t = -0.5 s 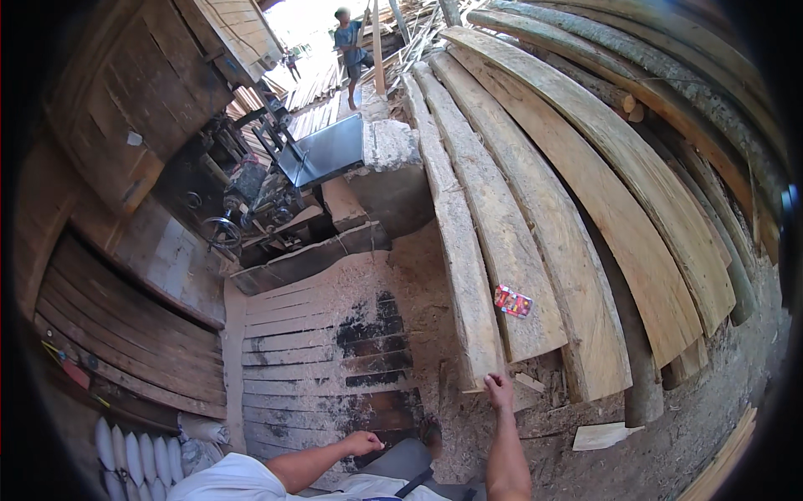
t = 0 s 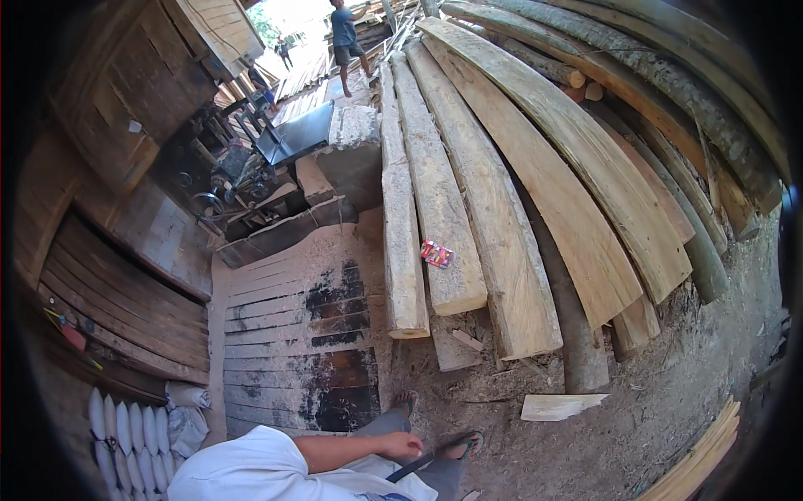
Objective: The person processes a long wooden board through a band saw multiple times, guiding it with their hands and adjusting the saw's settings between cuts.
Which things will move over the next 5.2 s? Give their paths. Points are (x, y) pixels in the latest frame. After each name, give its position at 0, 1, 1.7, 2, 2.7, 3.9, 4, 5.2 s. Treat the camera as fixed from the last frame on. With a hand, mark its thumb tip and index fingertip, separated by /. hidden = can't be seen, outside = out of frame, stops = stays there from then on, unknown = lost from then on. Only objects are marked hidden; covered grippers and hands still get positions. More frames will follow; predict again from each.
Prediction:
long wooden slab with bark on one side: (573, 128) (573, 128) (573, 128) (569, 122) (545, 141) (464, 215) (464, 215) (485, 162)
left hand: (418, 455)/(417, 449) (428, 383)/(425, 387) (423, 412)/(416, 420) (460, 450)/(454, 453) (502, 426)/(497, 429) outside outside (436, 393)/(432, 397)
right hand: outside (550, 442)/(543, 450) (678, 314)/(672, 322) (671, 283)/(675, 289) (642, 295)/(644, 286) unknown

